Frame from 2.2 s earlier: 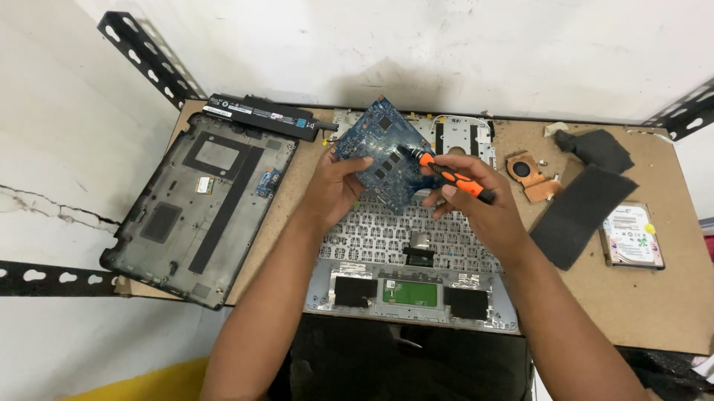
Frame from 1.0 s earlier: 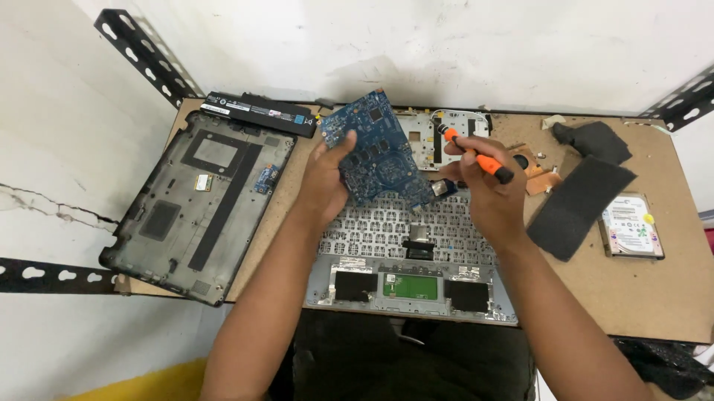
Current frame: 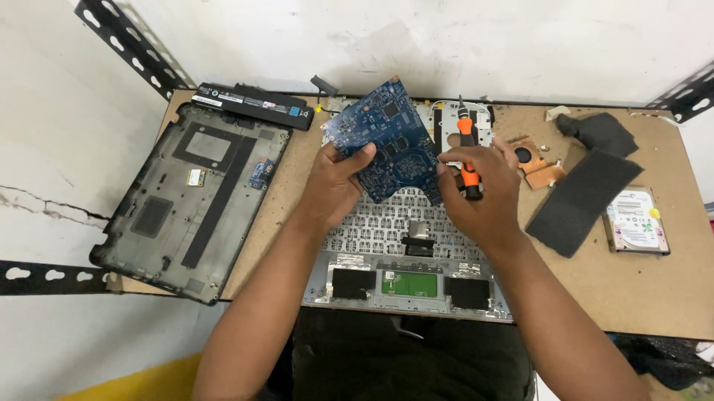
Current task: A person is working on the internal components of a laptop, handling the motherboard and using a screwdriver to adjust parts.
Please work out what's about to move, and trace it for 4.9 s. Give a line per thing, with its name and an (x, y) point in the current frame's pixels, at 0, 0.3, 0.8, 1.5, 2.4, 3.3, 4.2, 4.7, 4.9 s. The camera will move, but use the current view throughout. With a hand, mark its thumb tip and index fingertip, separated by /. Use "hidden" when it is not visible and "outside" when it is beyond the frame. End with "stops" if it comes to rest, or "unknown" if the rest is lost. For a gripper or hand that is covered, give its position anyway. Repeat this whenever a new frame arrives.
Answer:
blue laptop motherboard: (388, 141) (390, 145) (397, 142) (404, 135) stops
left hand: (377, 145)/(375, 127) (383, 143)/(383, 130) (380, 175)/(380, 151) (370, 197)/(384, 163) (377, 192)/(388, 165) (379, 174)/(387, 153) (373, 163)/(381, 142) (375, 159)/(369, 133) (376, 158)/(375, 134)
right hand: (441, 164)/(441, 158) (440, 165)/(442, 161) (450, 160)/(447, 160) (458, 154)/(457, 155) stops

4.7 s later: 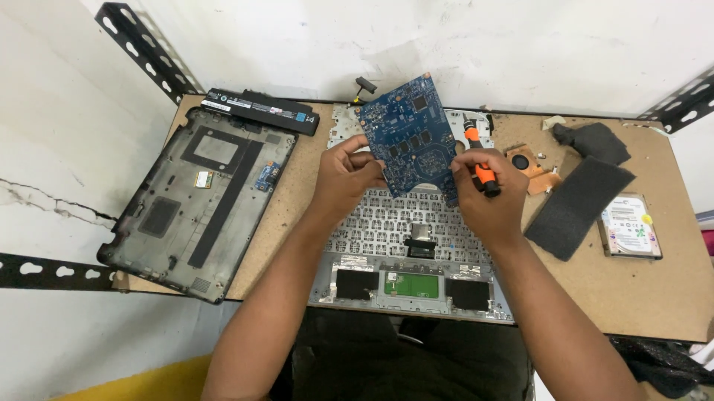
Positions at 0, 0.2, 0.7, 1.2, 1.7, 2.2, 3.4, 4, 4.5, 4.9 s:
orange and black screwdriver: (477, 153) (477, 153) (474, 155) (473, 155) (478, 153) (477, 153) (486, 147) (493, 143) (494, 144) (489, 147)
left hand: (378, 163)/(372, 139) (378, 163)/(377, 140) (367, 148)/(366, 136) (364, 146)/(362, 137) (367, 144)/(367, 141) (367, 143)/(365, 141) (375, 144)/(374, 145) (374, 149)/(379, 151) (379, 149)/(373, 154) (372, 147)/(367, 156)

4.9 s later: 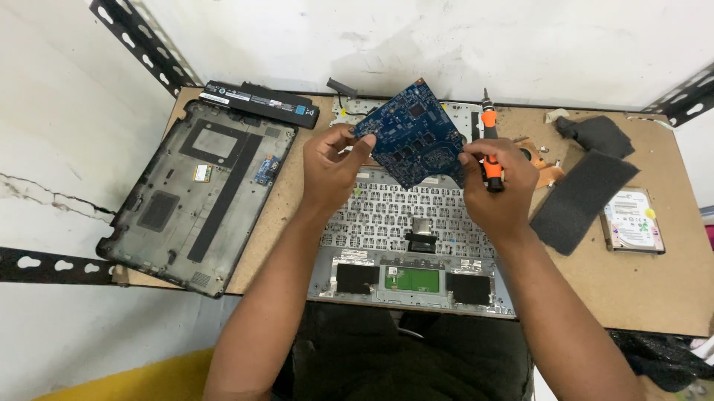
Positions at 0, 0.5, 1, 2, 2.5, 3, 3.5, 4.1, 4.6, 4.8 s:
blue laptop motherboard: (413, 135) (418, 135) (426, 152) (427, 149) (429, 144) (431, 151) (427, 152) (387, 122) (392, 114) (391, 109)
orange and black screwdriver: (491, 138) (501, 134) (507, 128) (523, 120) (539, 113) (535, 115) (529, 116) (486, 133) (474, 142) (462, 151)
left hand: (372, 138)/(367, 148) (380, 143)/(381, 145) (384, 151)/(381, 142) (376, 162)/(379, 148) (381, 165)/(380, 154) (386, 167)/(384, 156) (383, 149)/(381, 147) (351, 131)/(329, 109) (358, 131)/(336, 99) (360, 134)/(334, 93)
right hand: (464, 146)/(465, 149) (471, 145)/(473, 146) (477, 144)/(477, 139) (477, 141)/(492, 125) (491, 134)/(510, 116) (487, 130)/(501, 124) (492, 132)/(493, 132) (448, 163)/(456, 152) (447, 171)/(452, 162) (446, 176)/(451, 165)

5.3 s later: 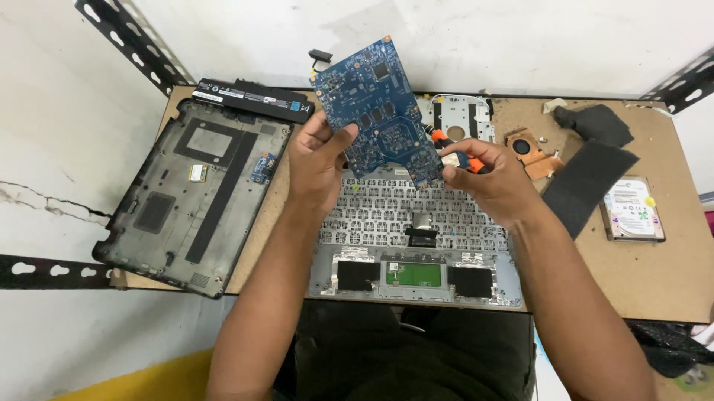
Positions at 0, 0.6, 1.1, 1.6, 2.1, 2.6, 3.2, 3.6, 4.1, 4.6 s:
left hand: (357, 125)/(346, 98) (367, 126)/(352, 95) (367, 127)/(346, 95) (369, 128)/(349, 93) (371, 128)/(352, 92) (372, 130)/(353, 92) (372, 129)/(356, 92) (375, 128)/(358, 91) (373, 130)/(358, 95) (374, 131)/(359, 97)

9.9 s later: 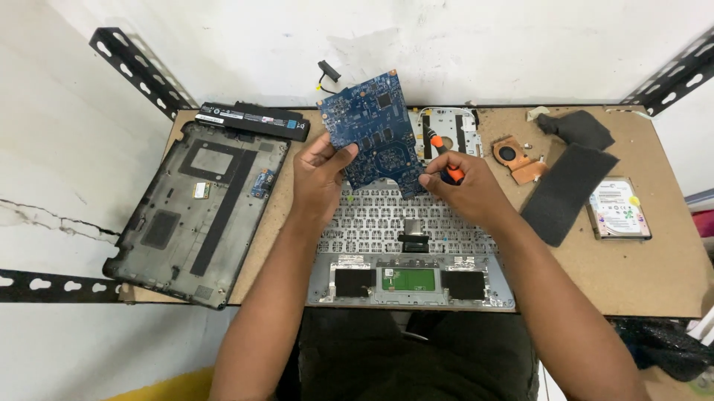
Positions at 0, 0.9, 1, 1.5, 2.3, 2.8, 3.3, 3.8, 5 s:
blue laptop motherboard: (371, 133) (373, 133) (374, 134) (372, 132) (378, 128) (382, 148) (389, 137) (386, 133) (380, 133)
orange and black screwdriver: (444, 153) (443, 154) (442, 154) (442, 152) (458, 137) (480, 127) (486, 122) (461, 137) (543, 128)
left hand: (363, 141)/(352, 114) (365, 143)/(352, 114) (365, 144)/(354, 115) (364, 143)/(352, 117) (364, 149)/(356, 127) (350, 159)/(351, 148) (345, 145)/(332, 127) (347, 142)/(327, 112) (201, 185)/(195, 173)
right hand: (423, 179)/(428, 177) (425, 181)/(428, 180) (426, 181)/(428, 181) (424, 180)/(428, 177) (430, 168)/(436, 159) (443, 155)/(452, 147) (449, 147)/(454, 142) (449, 164)/(442, 153) (538, 151)/(534, 147)

